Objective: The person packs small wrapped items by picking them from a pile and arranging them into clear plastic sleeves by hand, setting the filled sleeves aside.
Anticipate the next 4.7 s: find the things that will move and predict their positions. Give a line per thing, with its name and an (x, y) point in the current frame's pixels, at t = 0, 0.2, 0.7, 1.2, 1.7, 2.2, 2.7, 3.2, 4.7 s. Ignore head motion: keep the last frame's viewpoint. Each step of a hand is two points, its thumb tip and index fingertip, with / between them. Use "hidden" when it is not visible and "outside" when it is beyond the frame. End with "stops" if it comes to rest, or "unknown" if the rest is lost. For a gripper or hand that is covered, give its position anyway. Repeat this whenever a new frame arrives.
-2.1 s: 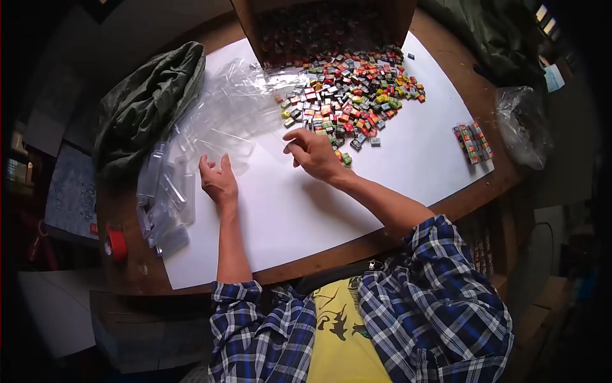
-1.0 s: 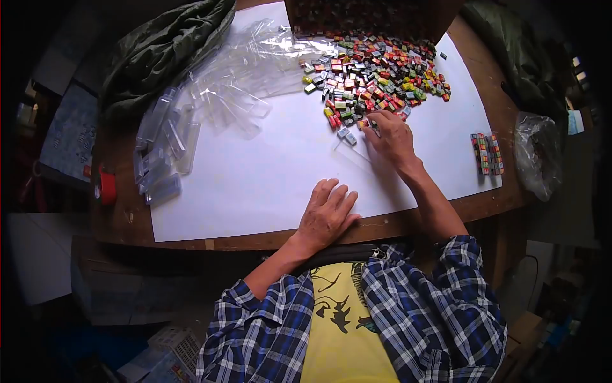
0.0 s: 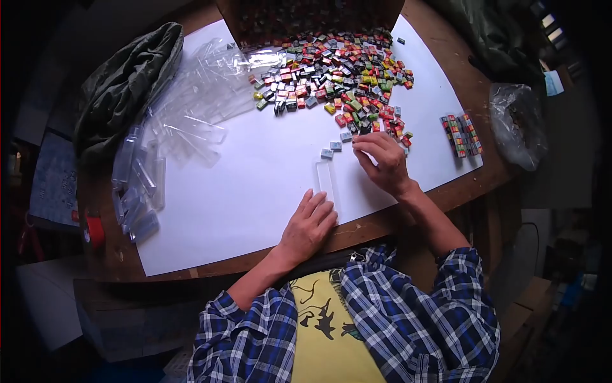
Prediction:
clear plastic sleeve: (327, 187) (315, 188) (329, 186) (340, 188) stops
bunch of black wrapped candies: hidden hidden hidden hidden hidden (372, 128) (365, 138) (344, 165) (334, 180)
right hand: (358, 150)/(357, 144) (332, 173)/(328, 169) (368, 183)/(364, 173) (379, 153)/(378, 144) (344, 188)/(342, 183) (369, 137)/(377, 126) (364, 147)/(370, 132) (348, 176)/(352, 159) (349, 193)/(346, 187)

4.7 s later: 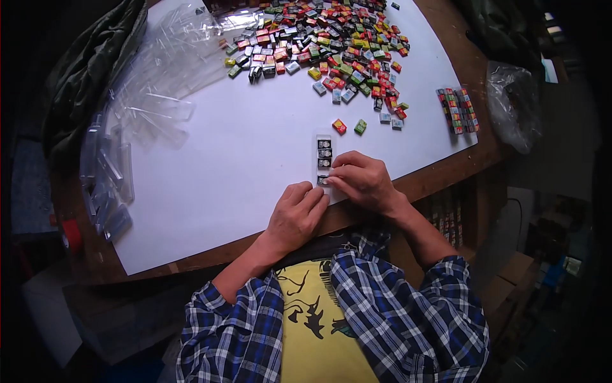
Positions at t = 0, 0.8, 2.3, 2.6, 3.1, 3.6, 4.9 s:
clear plastic sleeve: (324, 165) (324, 164) (325, 166) (325, 167) (324, 166) (323, 163) (456, 115)
green wrapped candy: (361, 126) (321, 144) (321, 153) (321, 153) (321, 153) (321, 153) hidden
red and yellow wrapped candy: (339, 126) (339, 126) (339, 126) (339, 126) (338, 132) (314, 161) hidden
left hand: (319, 210)/(325, 195) (318, 209)/(327, 197) (317, 208)/(321, 198) (321, 210)/(324, 198) (322, 204)/(325, 190) (321, 204)/(325, 189) (333, 220)/(336, 213)
right hand: (338, 172)/(335, 165) (334, 149)/(330, 144) (334, 184)/(332, 179) (333, 177)/(332, 172) (342, 135)/(343, 128) (330, 161)/(328, 154) (451, 121)/(454, 120)

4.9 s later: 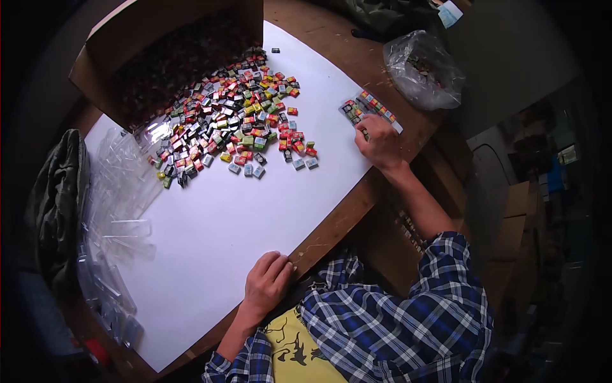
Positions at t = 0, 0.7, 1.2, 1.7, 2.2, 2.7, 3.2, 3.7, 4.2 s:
clear plastic sleeve: hidden hidden hidden hidden (135, 229) (219, 214) (249, 227) (258, 221) (260, 222)
red and yellow wrapped candy: hidden hidden hidden hidden hidden hidden (297, 147) (285, 169) (258, 225)
right hand: (359, 131)/(361, 128) (347, 122)/(344, 110) (347, 122)/(344, 112) (201, 194)/(191, 184) (141, 230)/(134, 210) (238, 231)/(235, 222) (301, 150)/(302, 141) (294, 167)/(291, 161) (267, 224)/(262, 219)

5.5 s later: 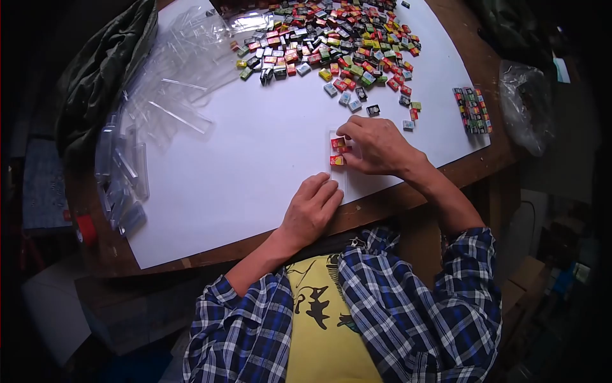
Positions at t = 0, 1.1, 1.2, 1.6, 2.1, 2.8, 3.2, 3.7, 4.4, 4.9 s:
red and yellow wrapped candy: (337, 161) (337, 161) (337, 161) (337, 161) (337, 161) (337, 161) (337, 161) (337, 161) (339, 184) (338, 186)
bunch of red and yellow wrapped candies: (339, 145) (337, 156) stops
gray-blue wrapped candy: (379, 126) (379, 126) (379, 126) (372, 135) (361, 149) (338, 150) stops
gray-blue wrapped candy: hidden (354, 106) (354, 106) (354, 106) (354, 106) (354, 106) (354, 106) (354, 106) (353, 151) (337, 174)
right hand: (350, 148)/(346, 135) (342, 153)/(344, 148) (341, 152)/(345, 151) (353, 142)/(355, 133) (360, 156)/(358, 146) (345, 155)/(342, 147) (344, 151)/(341, 143) (368, 120)/(369, 112) (357, 156)/(358, 149) (344, 180)/(344, 175)

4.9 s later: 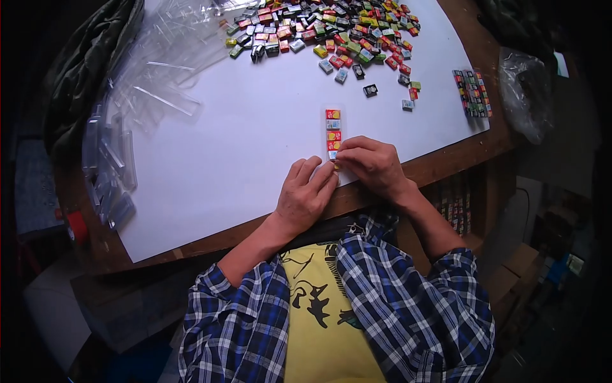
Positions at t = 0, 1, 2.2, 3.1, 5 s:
clear plastic sleeve: (334, 140) (333, 141) (421, 103) (477, 94) (477, 94)
clear plastic sleeve: (167, 96) (167, 96) (167, 96) (247, 144) hidden
gray-blue wrapped candy: (333, 124) (333, 124) (418, 94) hidden hidden
black wrapped candy: (370, 91) (332, 145) hidden hidden hidden
left hand: (330, 186)/(333, 173) (337, 183)/(337, 168) (236, 135)/(236, 119) (275, 177)/(266, 174) unknown
right hand: (341, 161)/(341, 155) (335, 151)/(337, 143) (421, 116)/(426, 111) (403, 116)/(403, 109) (394, 63)/(398, 53)

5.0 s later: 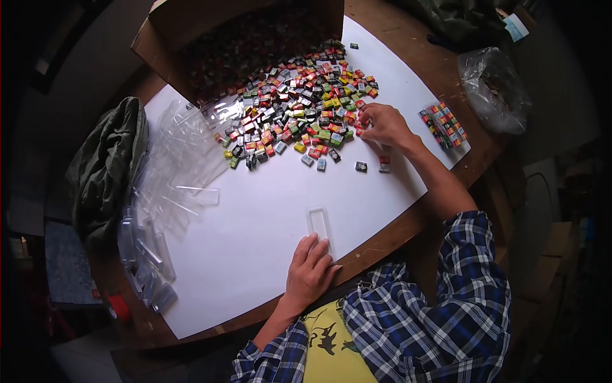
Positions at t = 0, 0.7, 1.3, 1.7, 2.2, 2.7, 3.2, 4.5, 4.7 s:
bunch of red wrapped candies: (361, 124) (345, 180) (317, 231) stops
black wrapped candy: (361, 167) (361, 167) (361, 167) (361, 167) (360, 167) (318, 218) stops
right hand: (362, 133)/(364, 122) (354, 186)/(353, 169) (330, 239)/(321, 219) (321, 231)/(316, 225) (358, 171)/(358, 163) (325, 217)/(321, 215) (323, 210)/(322, 204) (329, 229)/(328, 222) (321, 229)/(321, 222)

